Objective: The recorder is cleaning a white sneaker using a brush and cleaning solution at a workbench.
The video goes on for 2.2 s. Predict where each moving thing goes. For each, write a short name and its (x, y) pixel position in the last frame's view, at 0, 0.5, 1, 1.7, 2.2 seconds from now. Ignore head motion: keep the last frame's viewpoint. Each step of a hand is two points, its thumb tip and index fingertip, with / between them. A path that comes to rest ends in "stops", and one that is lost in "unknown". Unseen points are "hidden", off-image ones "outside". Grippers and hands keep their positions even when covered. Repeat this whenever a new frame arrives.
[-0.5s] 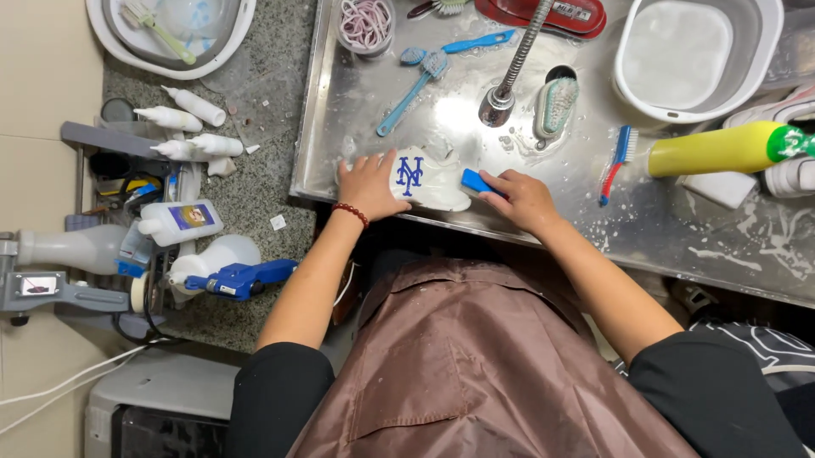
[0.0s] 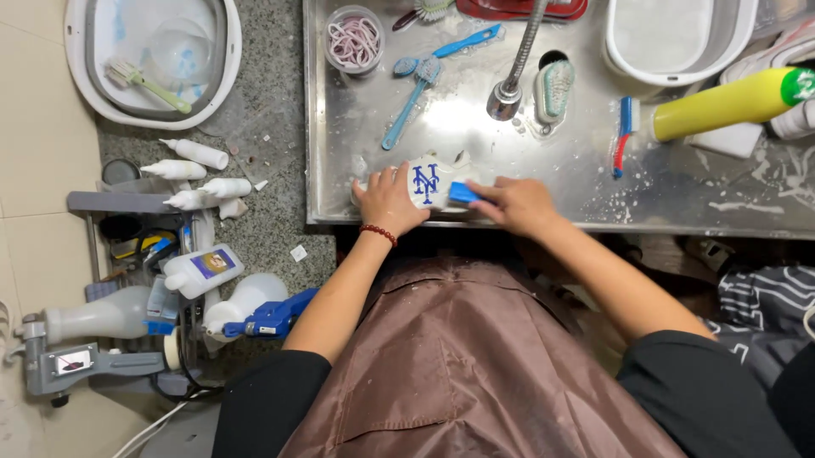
blue scrub brush: (465, 193) (471, 195) (469, 192) (441, 201) (484, 174)
right hand: (475, 207)/(468, 187) (477, 209)/(474, 187) (480, 204)/(469, 183) (453, 212)/(442, 193) (484, 189)/(489, 169)

